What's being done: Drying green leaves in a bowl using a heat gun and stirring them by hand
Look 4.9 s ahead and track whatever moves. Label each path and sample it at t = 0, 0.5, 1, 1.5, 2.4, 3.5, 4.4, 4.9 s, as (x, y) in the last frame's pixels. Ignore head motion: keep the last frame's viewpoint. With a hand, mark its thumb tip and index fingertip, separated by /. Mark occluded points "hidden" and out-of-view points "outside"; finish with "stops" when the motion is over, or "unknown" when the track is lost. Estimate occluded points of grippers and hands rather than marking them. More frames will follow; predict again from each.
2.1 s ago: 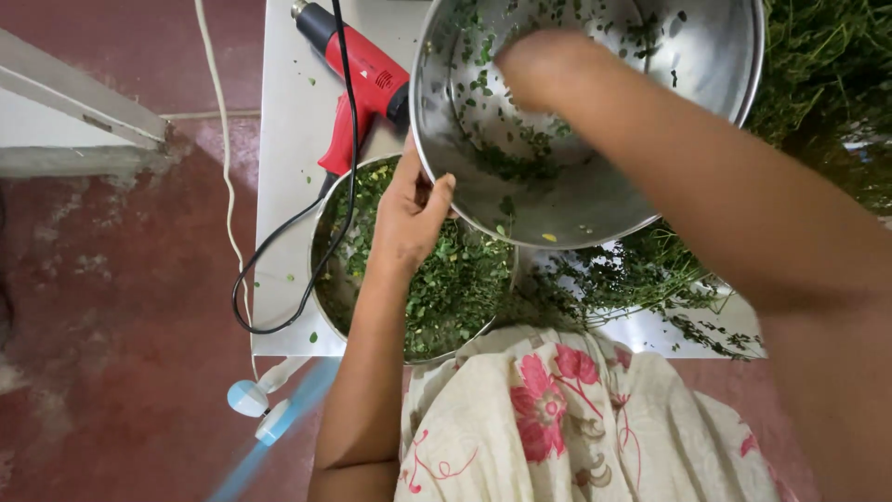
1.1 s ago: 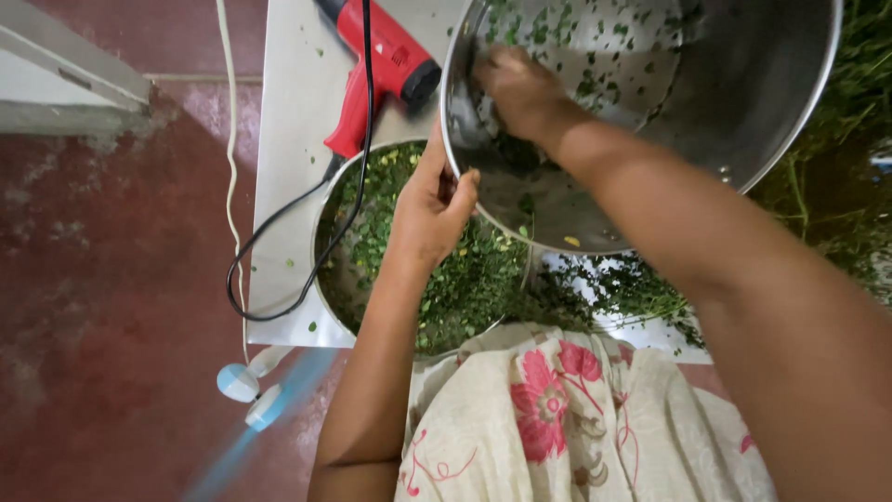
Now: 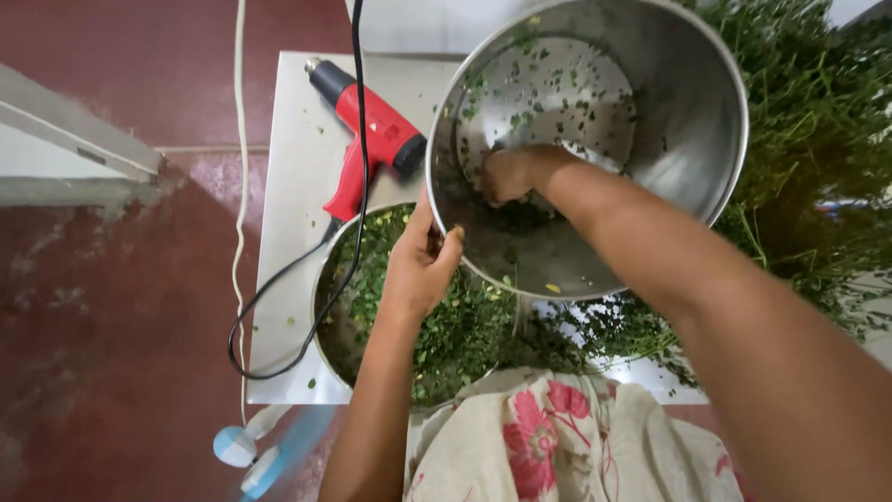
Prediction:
handful of small green leaves: (521, 212) (529, 213) (529, 213) (529, 213) (529, 213) (525, 221) (494, 225) (526, 275)
left hand: (455, 232)/(426, 182) (465, 235)/(434, 184) (462, 236)/(442, 180) (461, 228)/(445, 174) (460, 239)/(440, 181) (464, 229)/(435, 171) (460, 236)/(441, 178) (458, 229)/(427, 178)
right hand: (481, 126)/(477, 127) (552, 153)/(551, 130) (517, 153)/(535, 151) (562, 140)/(566, 102) (510, 66)/(514, 60) (514, 215)/(524, 203) (505, 230)/(487, 224) (523, 267)/(501, 278)

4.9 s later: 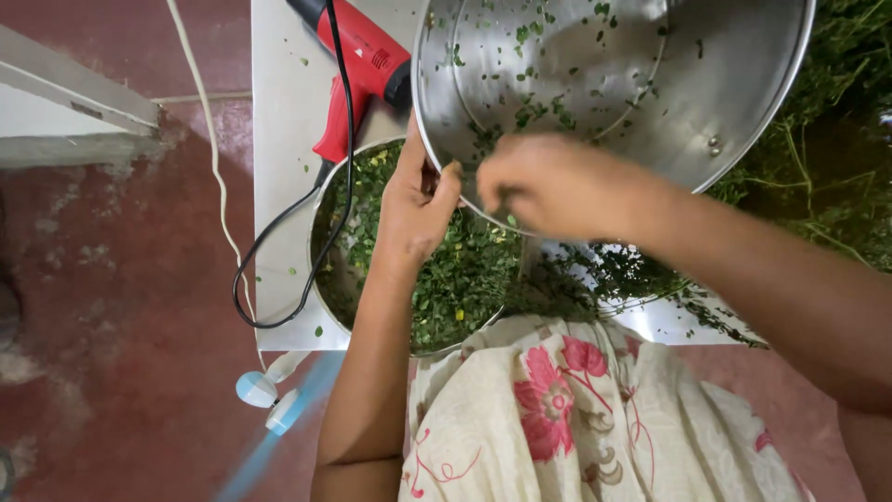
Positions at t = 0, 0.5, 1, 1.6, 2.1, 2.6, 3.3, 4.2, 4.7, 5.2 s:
large stainless steel pot: (610, 70) (609, 61) (606, 68) (613, 52) stops
handful of small green leaves: (505, 206) (508, 248) hidden hidden hidden hidden hidden hidden hidden hidden
right hand: (521, 204)/(497, 218) (514, 256)/(501, 251) (551, 110)/(548, 113) (469, 107)/(458, 109) (471, 131)/(477, 136) (491, 135)/(502, 143) (485, 263)/(480, 268) (517, 143)/(516, 132) (493, 132)/(485, 131) (488, 272)/(468, 273)

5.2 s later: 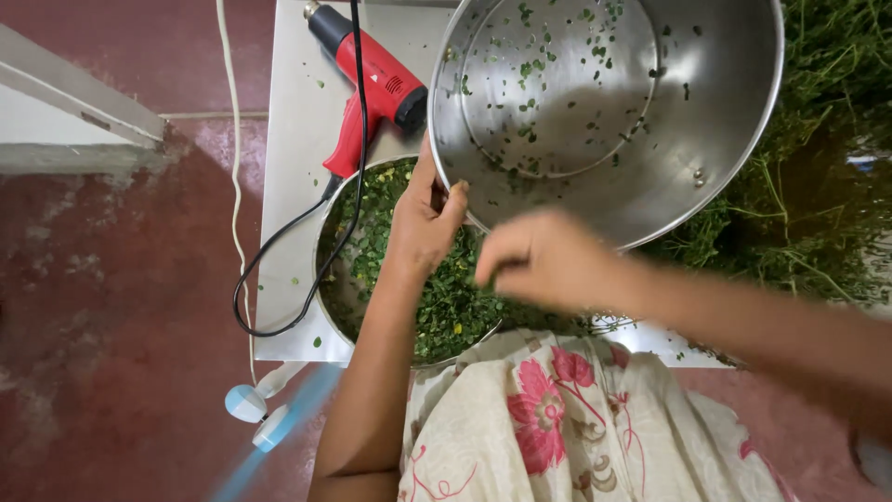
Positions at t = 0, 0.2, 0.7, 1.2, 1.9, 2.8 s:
left hand: (459, 185)/(428, 124) (455, 180)/(423, 123) (452, 181)/(420, 124) (459, 191)/(438, 125) (463, 182)/(429, 121) (469, 164)/(439, 105)
right hand: (491, 280)/(472, 281) (473, 304)/(457, 302) (517, 190)/(502, 202) (542, 68)/(517, 51) (510, 147)/(517, 149) (483, 123)/(480, 121)

